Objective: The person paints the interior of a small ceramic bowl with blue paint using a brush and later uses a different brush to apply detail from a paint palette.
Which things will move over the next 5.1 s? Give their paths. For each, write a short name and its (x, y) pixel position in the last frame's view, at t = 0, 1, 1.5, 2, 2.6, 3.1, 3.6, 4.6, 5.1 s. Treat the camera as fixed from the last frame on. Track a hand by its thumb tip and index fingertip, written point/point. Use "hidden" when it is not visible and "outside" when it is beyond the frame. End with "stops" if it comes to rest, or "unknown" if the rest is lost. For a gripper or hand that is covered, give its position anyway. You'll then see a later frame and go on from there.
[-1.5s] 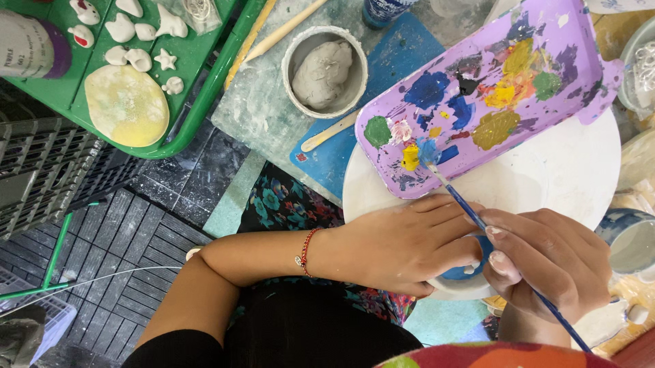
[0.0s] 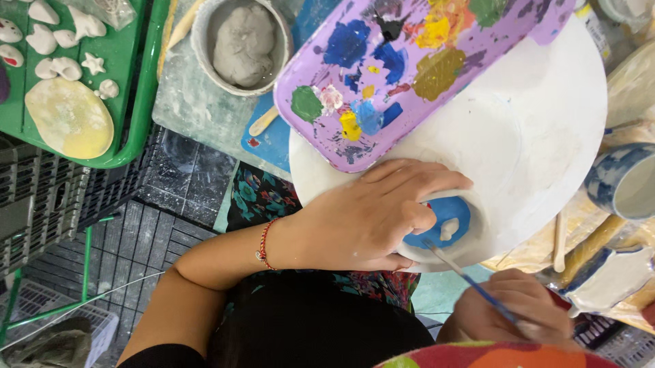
blue-handled paintbrush: (481, 292) (438, 284) (436, 283) (442, 282) (436, 283) (436, 283) (437, 283) (440, 285) (463, 288)
right hand: (524, 315)/(532, 308) (426, 277)/(457, 300) (428, 284)/(459, 299) (438, 278)/(473, 302) (425, 278)/(455, 297) (432, 278)/(456, 295) (434, 275)/(458, 296) (439, 273)/(470, 299) (479, 323)/(469, 286)

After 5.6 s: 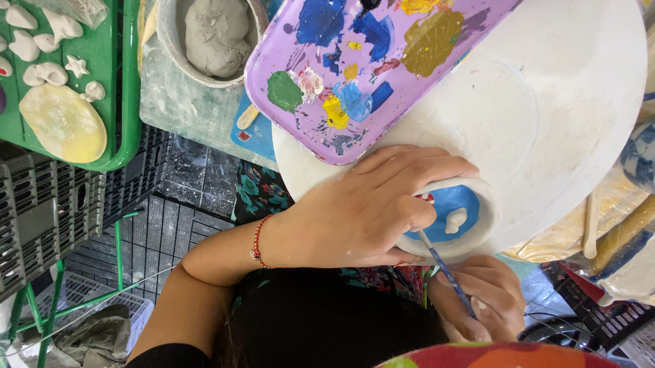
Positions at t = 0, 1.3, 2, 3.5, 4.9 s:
blue-handled paintbrush: (451, 280) (449, 285) (451, 286) (434, 279) (449, 280)
left hand: (411, 271)/(414, 225) (418, 274)/(416, 224) (416, 273)/(413, 223) (409, 268)/(401, 230) (408, 268)/(397, 231)
right hand: (440, 295)/(473, 291) (455, 293)/(479, 300) (450, 276)/(482, 301) (429, 300)/(448, 295) (432, 268)/(468, 286)

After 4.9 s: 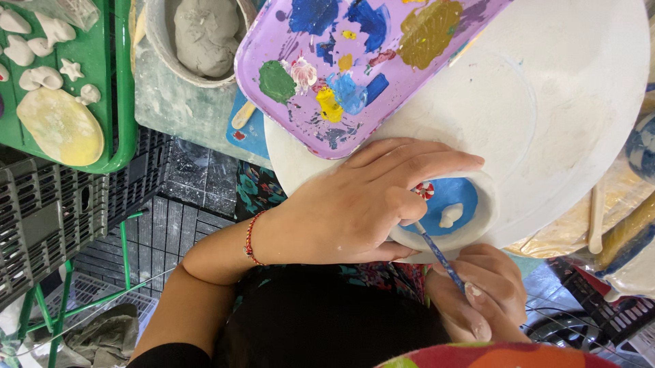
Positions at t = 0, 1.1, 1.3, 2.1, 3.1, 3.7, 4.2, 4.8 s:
blue-handled paintbrush: (452, 275) (461, 274) (453, 269) (458, 278) (432, 271) (453, 277) (444, 276) (442, 273)
left hand: (409, 264)/(397, 227) (415, 263)/(402, 224) (414, 264)/(413, 222) (426, 262)/(402, 220) (412, 258)/(406, 217) (419, 265)/(404, 216) (420, 262)/(403, 221) (416, 265)/(401, 222)
right hand: (435, 263)/(472, 281) (471, 279)/(475, 266) (468, 277)/(468, 262) (486, 322)/(493, 291) (450, 304)/(448, 285) (489, 327)/(485, 294) (453, 298)/(462, 287) (464, 315)/(458, 279)

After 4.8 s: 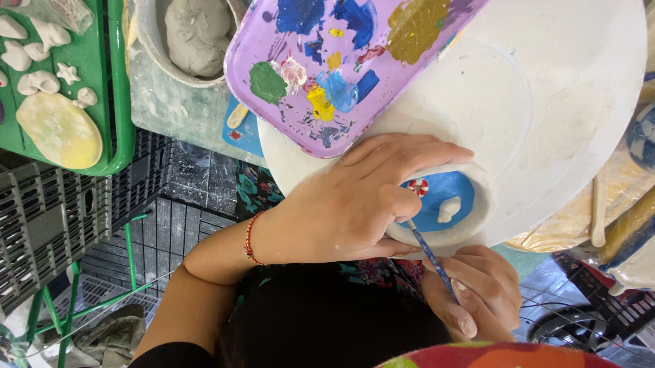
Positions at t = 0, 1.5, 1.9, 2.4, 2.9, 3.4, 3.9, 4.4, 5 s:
blue-handled paintbrush: (440, 271) (518, 289) (507, 279) (516, 280) (520, 286) (516, 285) (496, 285) (525, 295) (561, 193)
small white ceramic bowl with blue interior: (442, 201) (438, 204) (440, 208) (442, 213) (440, 215) (442, 217) (439, 217) (436, 211) (428, 225)
left hand: (412, 263)/(396, 220) (398, 259)/(384, 229) (406, 262)/(377, 242) (416, 229)/(449, 201) (410, 234)/(458, 192) (404, 235)/(460, 195) (394, 236)/(457, 195) (412, 223)/(464, 185) (402, 253)/(405, 237)
right hand: (461, 312)/(457, 276) (556, 304)/(620, 326) (547, 282)/(564, 292) (555, 292)/(577, 306) (554, 292)/(598, 312) (557, 279)/(571, 301) (547, 308)/(546, 279) (582, 296)/(628, 324) outside/(628, 183)

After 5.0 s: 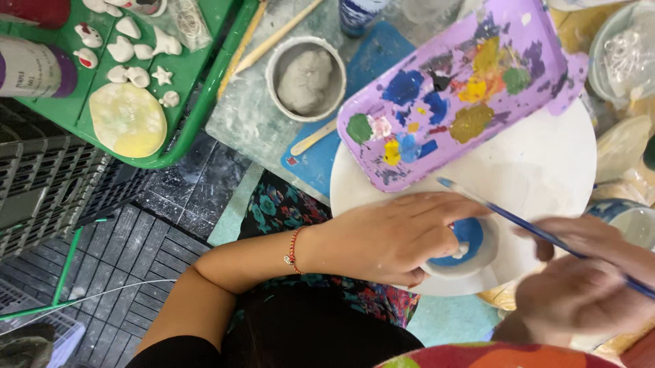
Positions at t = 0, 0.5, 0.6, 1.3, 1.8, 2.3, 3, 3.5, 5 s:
blue-handled paintbrush: (542, 235) (482, 234) (504, 247) (499, 227) (506, 236) (491, 239) (589, 318) (499, 324) (471, 328)
left hand: (425, 267)/(445, 247) (424, 268)/(455, 242) (424, 268)/(457, 239) (426, 268)/(456, 240) (427, 264)/(456, 240) (428, 264)/(452, 244) (424, 260)/(430, 243) (421, 248)/(447, 253) (428, 257)/(463, 245)
right hand: (604, 254)/(583, 234) (478, 226)/(492, 216) (497, 225)/(504, 213) (496, 213)/(501, 205) (502, 219)/(507, 210) (493, 229)/(502, 216) (597, 314)/(592, 301) (521, 303)/(539, 330) (480, 346)/(479, 336)

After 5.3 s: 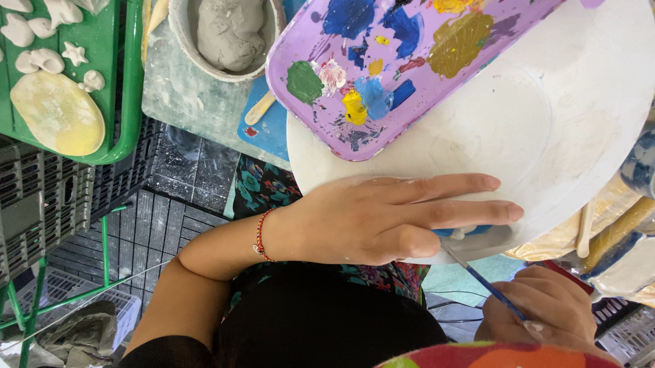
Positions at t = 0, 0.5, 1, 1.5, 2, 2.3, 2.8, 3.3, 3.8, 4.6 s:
blue-handled paintbrush: (496, 294) (493, 289) (497, 287) (507, 293) (507, 288) (518, 291) (517, 293) (514, 292) (534, 296) (544, 249)
left hand: (414, 242)/(458, 235) (419, 233)/(440, 233) (409, 223)/(416, 239) (417, 236)/(449, 244) (416, 226)/(452, 231) (416, 235)/(461, 228) (421, 238)/(467, 223) (422, 242)/(466, 225) (438, 255)/(491, 197) (419, 261)/(470, 208)
right hand: (494, 277)/(508, 288) (513, 276)/(616, 325) (524, 276)/(564, 293) (505, 282)/(536, 297) (518, 273)/(560, 297) (529, 303)/(546, 312) (512, 303)/(553, 313) (522, 311)/(546, 315) (551, 333)/(564, 316) (556, 224)/(617, 262)

